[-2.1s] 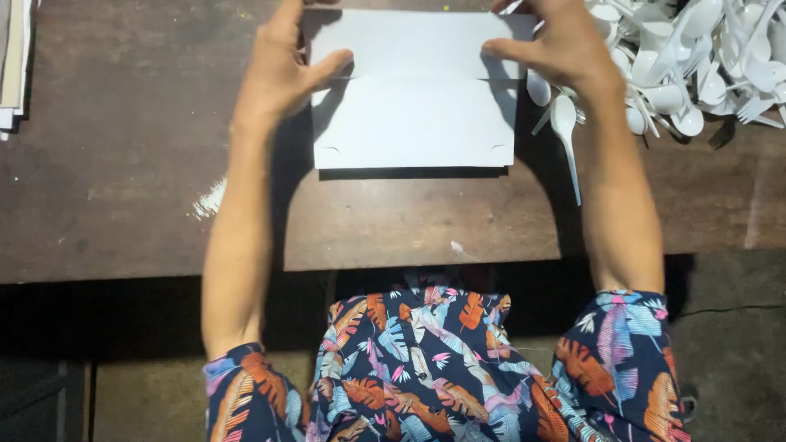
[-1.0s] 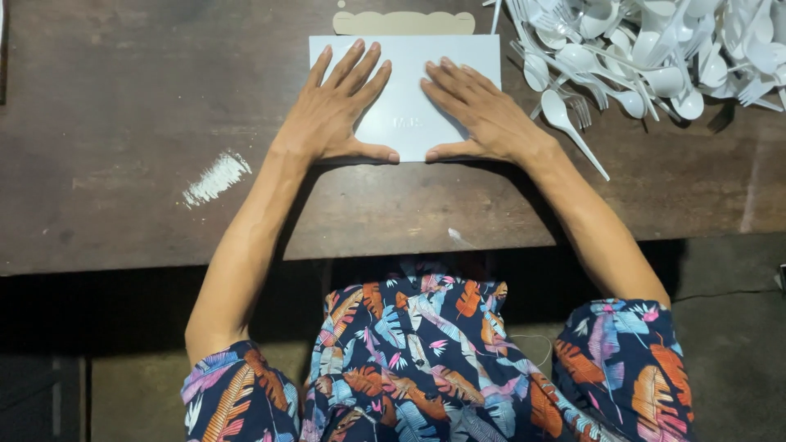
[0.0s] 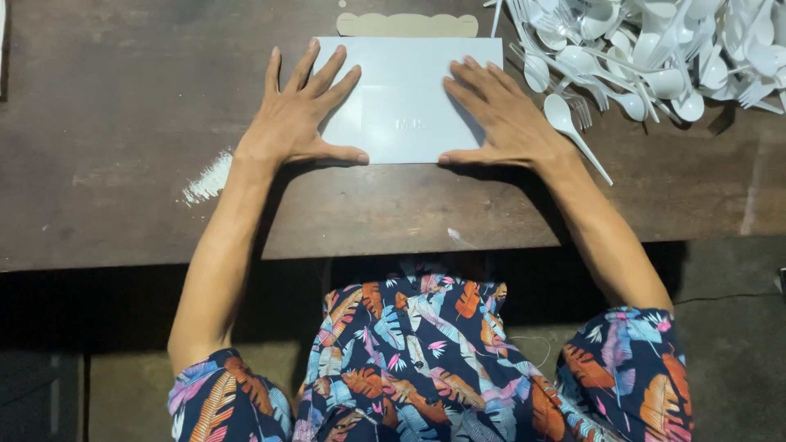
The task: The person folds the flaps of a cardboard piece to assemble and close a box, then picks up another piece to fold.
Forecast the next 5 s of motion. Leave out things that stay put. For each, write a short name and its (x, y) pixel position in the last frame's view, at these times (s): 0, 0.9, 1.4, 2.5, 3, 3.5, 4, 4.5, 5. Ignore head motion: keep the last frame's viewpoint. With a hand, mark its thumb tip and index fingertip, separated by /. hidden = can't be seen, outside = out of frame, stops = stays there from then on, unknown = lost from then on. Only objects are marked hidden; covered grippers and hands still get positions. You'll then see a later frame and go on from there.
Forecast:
white and beige cardboard box blank: (408, 96) (408, 101) (410, 101) (414, 86) (406, 139) (406, 134) (406, 139) (403, 169) (402, 172)
left hand: (365, 161)/(358, 70) (356, 154)/(334, 46) (353, 116)/(326, 38) (343, 89)/outside (380, 88)/outside (401, 56)/(368, 15) (376, 48)/(399, 32) (354, 224)/(401, 208) (442, 215)/(414, 115)
right hand: (446, 160)/(442, 77) (488, 148)/(485, 62) (458, 112)/(466, 44) (512, 57)/(513, 32) (486, 260)/(472, 243) (459, 294)/(426, 212) (445, 251)/(418, 172) (492, 219)/(480, 185) (411, 163)/(406, 109)

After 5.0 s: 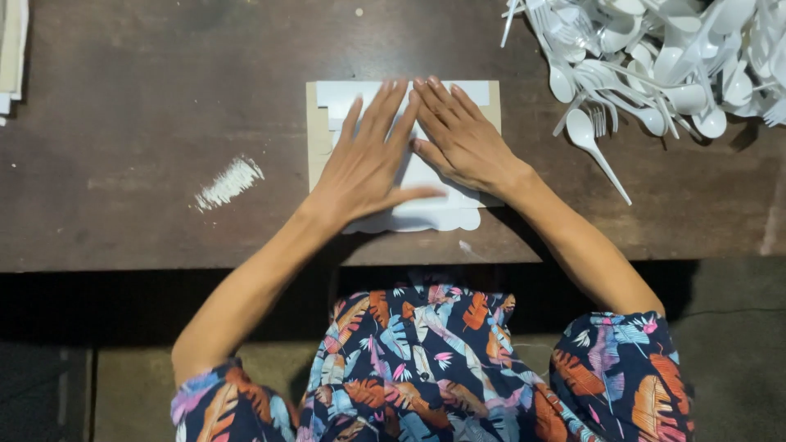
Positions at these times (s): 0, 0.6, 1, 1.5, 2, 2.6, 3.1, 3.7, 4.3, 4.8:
white and beige cardboard box blank: (404, 152) (407, 149) (402, 135) (405, 132) (406, 133) (405, 135) (405, 143) (408, 148) (414, 161) (404, 140)
left hand: (443, 195)/(417, 94) (388, 149)/(366, 71) (390, 114)/(388, 62) (408, 116)/(399, 55) (383, 139)/(360, 56) (382, 186)/(372, 70) (378, 181)/(376, 84) (407, 227)/(425, 152) (419, 147)/(430, 133) (392, 83)/(402, 24)
right hand: (413, 144)/(410, 91) (413, 141)/(412, 86) (392, 116)/(391, 66) (432, 109)/(457, 52) (434, 110)/(460, 59) (427, 168)/(432, 79) (431, 145)/(436, 91) (435, 151)/(438, 95) (529, 81)/(448, 102) (466, 96)/(504, 30)

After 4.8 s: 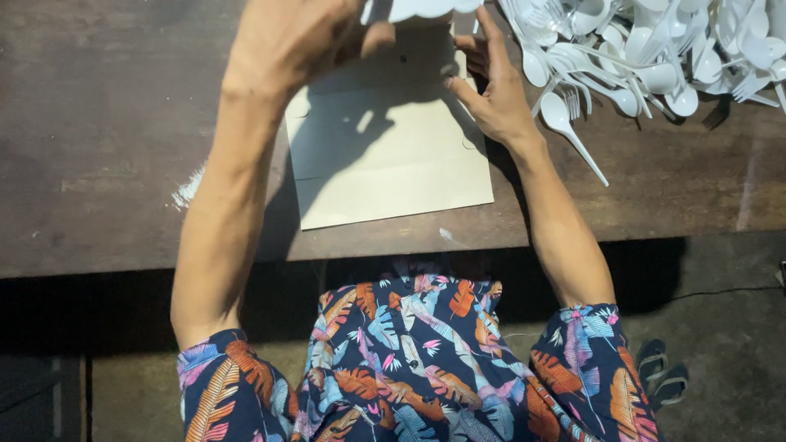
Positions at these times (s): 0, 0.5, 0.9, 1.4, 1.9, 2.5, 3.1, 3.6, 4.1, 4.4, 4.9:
white and beige cardboard box blank: (388, 123) (394, 123) (388, 122) (384, 129) (384, 131) (384, 129) (383, 127) (386, 131) (382, 150) (390, 151) (392, 147)
left hand: (373, 66)/(380, 4) (380, 131)/(395, 90) (392, 97)/(377, 44) (358, 100)/(335, 38) (356, 102)/(331, 40) (351, 96)/(329, 38) (364, 140)/(347, 45) (360, 127)/(354, 59) (356, 43)/(331, 5) (360, 30)/(338, 17) (402, 47)/(392, 1)
right hand: (449, 77)/(483, 8) (495, 59)/(468, 28) (400, 83)/(398, 35) (404, 91)/(409, 43) (382, 89)/(394, 37) (345, 82)/(328, 38) (416, 126)/(411, 45) (418, 125)/(406, 67) (431, 46)/(439, 39) (409, 32)/outside (393, 46)/(383, 4)

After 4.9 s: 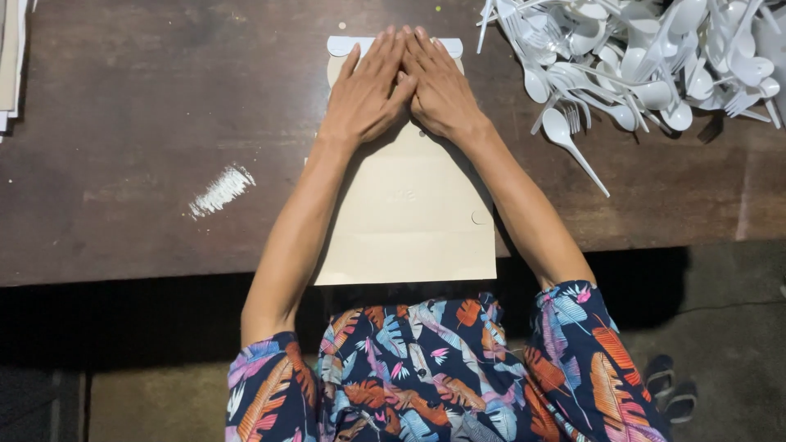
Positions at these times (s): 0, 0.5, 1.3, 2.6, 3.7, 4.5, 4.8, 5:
white and beige cardboard box blank: (402, 169) (404, 169) (408, 168) (389, 161) (393, 160) (390, 161) (392, 157) (392, 154)
left hand: (413, 77)/(404, 34) (393, 83)/(375, 37) (399, 83)/(381, 39) (358, 61)/(337, 20) (353, 33)/outside (350, 43)/(340, 5) (358, 90)/(336, 23) (357, 101)/(331, 27)
right hand: (403, 75)/(395, 37) (410, 68)/(435, 31) (421, 73)/(438, 35) (391, 48)/(383, 24) (363, 53)/(358, 17) (359, 60)/(353, 22) (360, 53)/(353, 18) (359, 51)/(352, 15)

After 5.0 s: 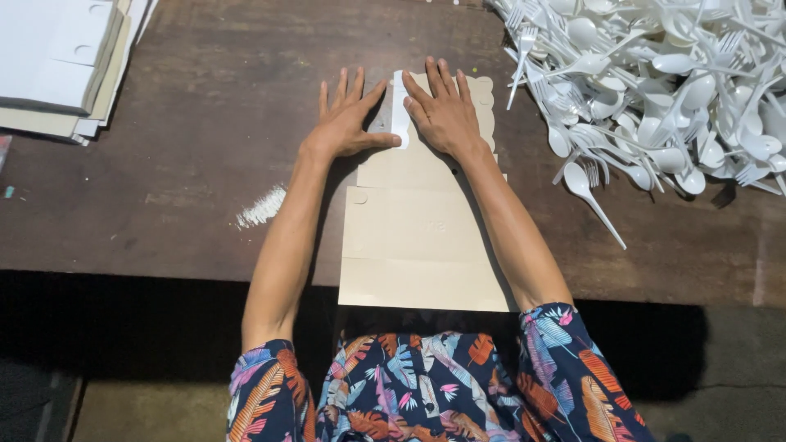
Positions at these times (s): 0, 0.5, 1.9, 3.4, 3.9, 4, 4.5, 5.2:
left hand: (401, 142)/(385, 79) (398, 115)/(375, 68) (390, 181)/(358, 165) (381, 136)/(370, 107) (382, 217)/(367, 154) (381, 233)/(365, 163) (391, 153)/(368, 108) (385, 146)/(370, 115)
right hand: (407, 100)/(403, 70) (403, 106)/(402, 77) (398, 157)/(395, 139) (399, 192)/(391, 141) stops

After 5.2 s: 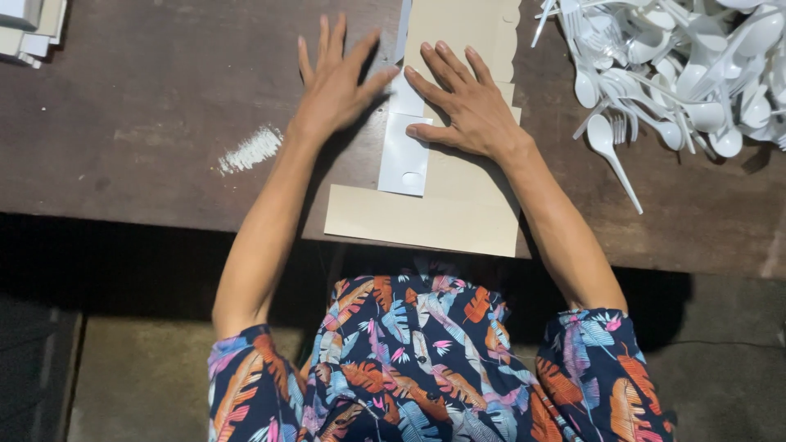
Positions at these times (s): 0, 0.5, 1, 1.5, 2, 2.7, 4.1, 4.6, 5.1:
white and beige cardboard box blank: (445, 131) (447, 131) (451, 138) (450, 145) (457, 146) (452, 138) (453, 112) stops
left hand: (395, 70)/(377, 31) (393, 165)/(375, 73) (475, 35)/outside (531, 20)/outside (499, 10)/outside (481, 44)/(482, 5) (473, 25)/outside (476, 24)/outside (475, 29)/outside
right hand: (409, 130)/(404, 68) (411, 129)/(404, 67) (466, 80)/(469, 41) (531, 63)/(537, 31) (508, 71)/(502, 42) outside (485, 53)/(511, 4) (487, 3)/outside (490, 94)/(492, 67)

